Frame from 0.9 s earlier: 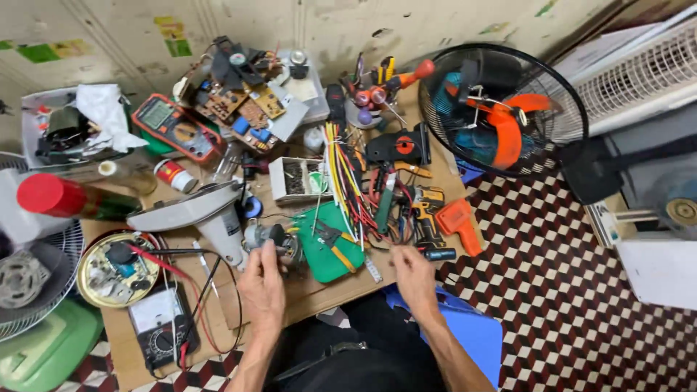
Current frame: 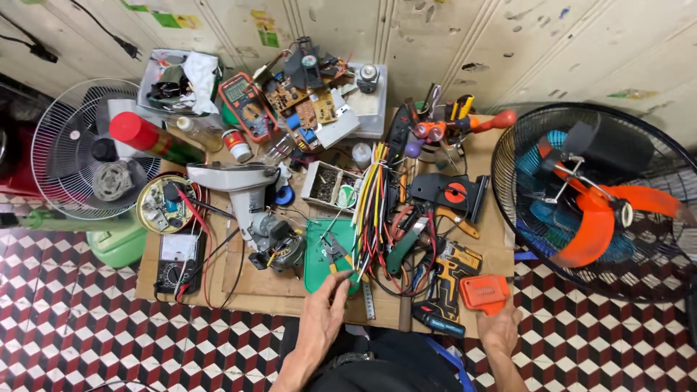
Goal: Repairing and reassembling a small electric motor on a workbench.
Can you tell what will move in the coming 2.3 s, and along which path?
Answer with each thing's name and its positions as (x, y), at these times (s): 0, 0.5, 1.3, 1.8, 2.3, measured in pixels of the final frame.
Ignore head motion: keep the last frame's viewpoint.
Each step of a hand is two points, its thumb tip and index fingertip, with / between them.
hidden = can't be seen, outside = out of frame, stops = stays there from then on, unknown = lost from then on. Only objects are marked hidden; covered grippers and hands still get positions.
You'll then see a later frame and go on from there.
orange soldering gun: (485, 292) (471, 284) (433, 262) (363, 189) (345, 180)
left hand: (342, 281)/(344, 266) (328, 185)/(330, 176) (344, 194)/(352, 186) (303, 249)/(307, 237) (260, 204)/(265, 197)

